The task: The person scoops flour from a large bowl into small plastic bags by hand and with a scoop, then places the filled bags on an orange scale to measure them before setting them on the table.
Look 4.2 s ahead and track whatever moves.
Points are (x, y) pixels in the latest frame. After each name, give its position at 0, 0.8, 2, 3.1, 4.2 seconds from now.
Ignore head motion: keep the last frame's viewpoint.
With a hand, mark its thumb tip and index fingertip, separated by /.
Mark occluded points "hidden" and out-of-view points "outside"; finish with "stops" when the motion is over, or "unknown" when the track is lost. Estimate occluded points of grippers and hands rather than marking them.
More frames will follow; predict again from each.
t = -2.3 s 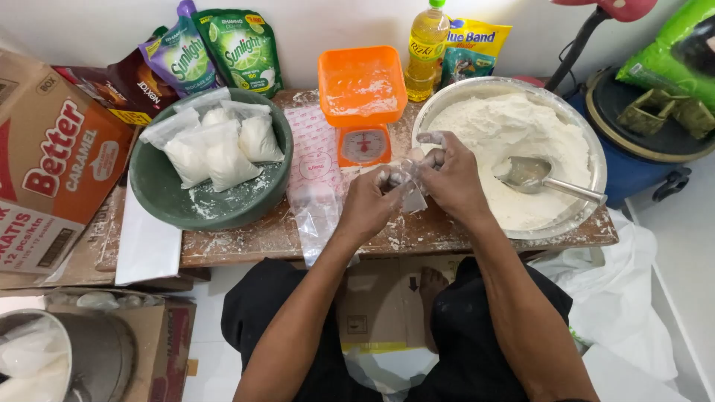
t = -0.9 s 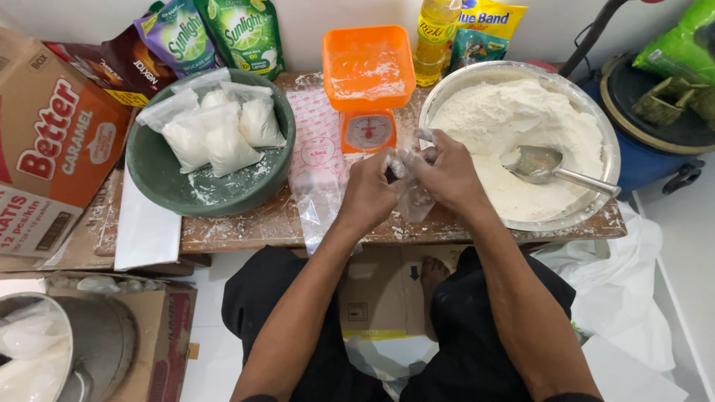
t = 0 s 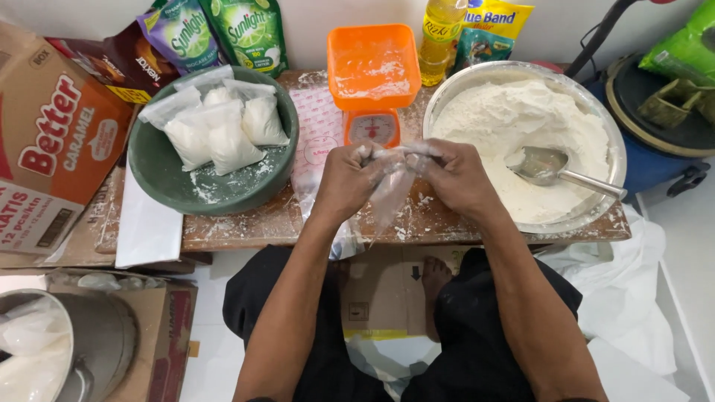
small clear plastic bag: (392, 184) (392, 193) (372, 163) (402, 163) (404, 161)
left hand: (398, 161)/(391, 166) (374, 136)/(378, 152) (296, 118)/(292, 115) (386, 148)/(389, 143) (397, 162)/(399, 162)
right hand: (413, 163)/(404, 147) (413, 154)/(416, 172) (435, 161)/(442, 148) (420, 171)/(417, 146) (436, 149)/(424, 136)

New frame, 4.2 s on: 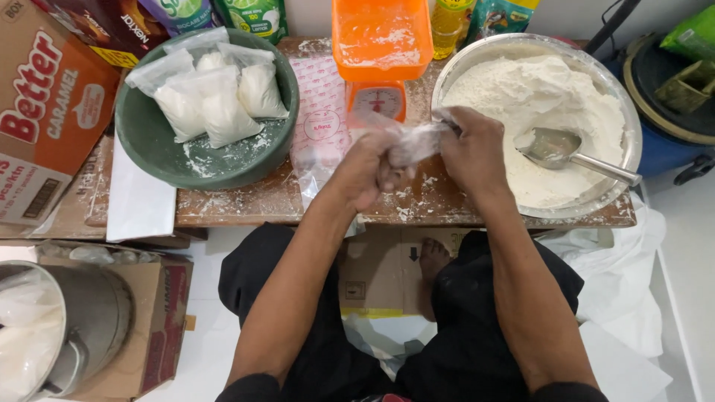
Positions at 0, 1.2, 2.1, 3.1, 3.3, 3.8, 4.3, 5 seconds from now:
small clear plastic bag: (409, 140) (414, 129) (405, 124) (408, 134) (411, 130) (410, 130) (413, 131) (526, 129)
left hand: (402, 140)/(404, 141) (416, 143)/(407, 150) (401, 155)/(396, 129) (376, 118)/(387, 127) (409, 140)/(383, 106) (396, 112)/(391, 123) (399, 112)/(394, 122) (517, 109)/(496, 115)
right hand: (443, 128)/(432, 114) (445, 114)/(446, 100) (444, 127)/(445, 112) (446, 116)/(443, 101) (429, 124)/(441, 106) (432, 132)/(439, 117) (434, 132)/(444, 102) (571, 148)/(580, 142)

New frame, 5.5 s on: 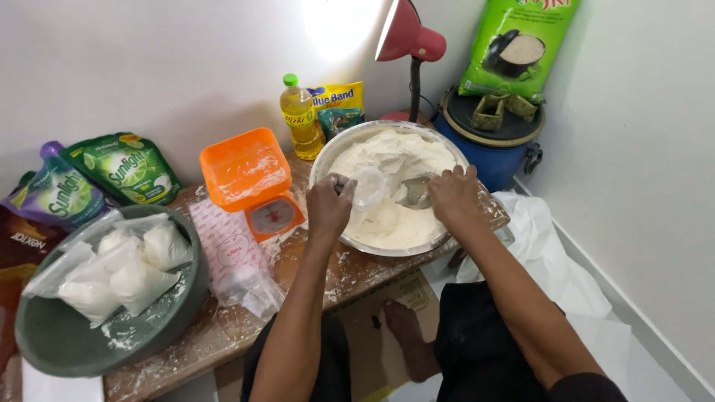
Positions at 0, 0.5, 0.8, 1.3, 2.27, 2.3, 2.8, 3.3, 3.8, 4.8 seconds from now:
small clear plastic bag: (366, 190) (368, 191) (374, 198) (376, 201) (374, 200) (374, 200) (376, 201) (383, 210) (380, 205) (379, 205)
metal scoop: (423, 193) (428, 203) (421, 205) (414, 205) (429, 195) (430, 195) (445, 189) (420, 204) (405, 193) (423, 199)
left hand: (354, 184)/(351, 190) (354, 184)/(352, 189) (360, 191)/(356, 196) (362, 194)/(357, 198) (360, 194)/(355, 199) (360, 194)/(356, 199) (361, 196)/(358, 201) (374, 199)/(372, 202) (372, 198)/(373, 199) (365, 195)/(368, 199)
right hand: (438, 189)/(440, 191) (448, 202)/(451, 210) (440, 204)/(443, 214) (432, 207)/(432, 212) (451, 202)/(451, 205) (453, 201)/(453, 204) (463, 201)/(463, 190) (440, 205)/(443, 213) (422, 186)/(417, 197) (440, 200)/(442, 202)

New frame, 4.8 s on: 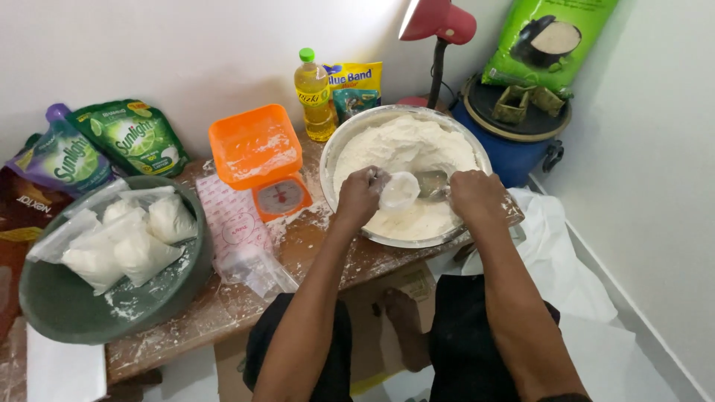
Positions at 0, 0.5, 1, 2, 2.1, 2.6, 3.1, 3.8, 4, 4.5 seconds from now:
small clear plastic bag: (398, 191) (398, 184) (395, 179) (253, 128) (249, 132) (252, 146) (258, 146) (253, 139) stops
left hand: (384, 179)/(386, 184) (395, 183)/(376, 171) (379, 175)/(375, 170) (198, 118)/(198, 117) (196, 122)/(198, 120) (202, 125)/(204, 134) (203, 133)/(208, 145) (182, 219)/(197, 229) (185, 225)/(201, 235) (189, 229)/(202, 231)
right hand: (459, 191)/(461, 192) (420, 174)/(422, 191) (413, 173)/(411, 186) (251, 105)/(262, 105) (240, 107)/(257, 107) (241, 111)/(268, 125) (271, 124)/(281, 126) (318, 183)/(323, 168) (330, 182)/(339, 171) (328, 183)/(336, 170)

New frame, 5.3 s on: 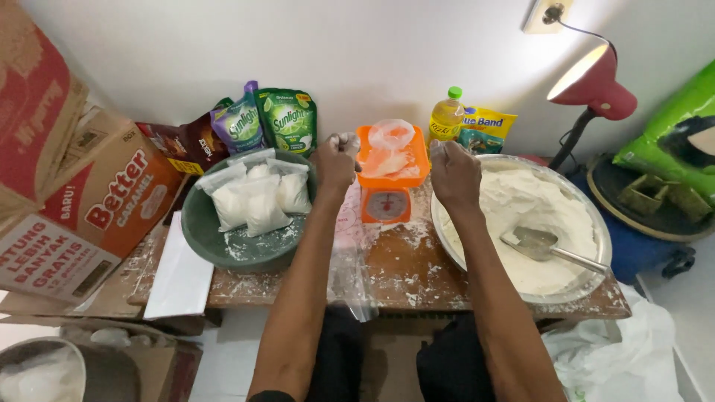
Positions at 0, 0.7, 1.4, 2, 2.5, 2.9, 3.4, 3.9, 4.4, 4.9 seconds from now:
small clear plastic bag: (391, 148) (385, 148) (398, 135) (457, 151) (484, 181) (497, 205) (490, 228) (490, 234) stops
metal scoop: (545, 247) (545, 247) (545, 247) (545, 247) (545, 247) (545, 247) (534, 242) (532, 238) (557, 231) (561, 239)
left hand: (356, 139)/(357, 145) (373, 137)/(367, 131) (383, 117)/(386, 115) (450, 131)/(450, 126) (491, 161)/(486, 156) (514, 181)/(511, 182) (502, 211)/(499, 211) (500, 218)/(496, 219) stops
right hand: (436, 143)/(440, 160) (403, 128)/(412, 149) (416, 130)/(417, 142) (486, 145)/(481, 158) (521, 177)/(517, 187) (533, 200)/(533, 209) (564, 249)/(565, 248) (570, 247)/(564, 249) (591, 244)/(595, 244) (602, 258)/(603, 250)

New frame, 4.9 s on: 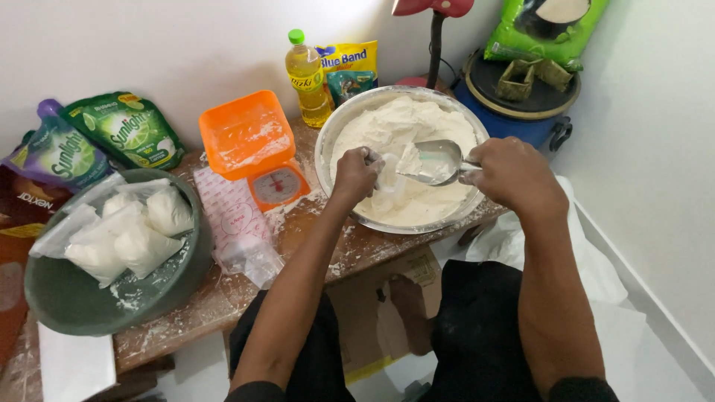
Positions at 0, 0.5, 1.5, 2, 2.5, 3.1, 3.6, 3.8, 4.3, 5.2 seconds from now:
small clear plastic bag: (387, 180) (396, 183) (396, 177) (389, 182) (390, 178) (383, 152) (346, 136) (314, 122) (209, 107) (208, 121)
metal scoop: (444, 164) (422, 179) (455, 157) (432, 169) (404, 176) stops
left hand: (379, 162)/(377, 165) (394, 168)/(388, 168) (382, 163)/(383, 161) (382, 167)/(383, 165) (385, 166)/(387, 159) (365, 141)/(361, 139) (323, 116)/(323, 116) (288, 99)/(290, 101) (173, 93)/(177, 90) (150, 112)/(152, 114)
right hand: (470, 176)/(472, 166) (450, 174)/(455, 182) (494, 156)/(490, 161) (461, 171)/(457, 173) (406, 175)/(412, 176) (402, 146)/(406, 161) (365, 122)/(372, 144) (329, 108)/(350, 135) (217, 84)/(247, 111) (230, 83)/(260, 110)

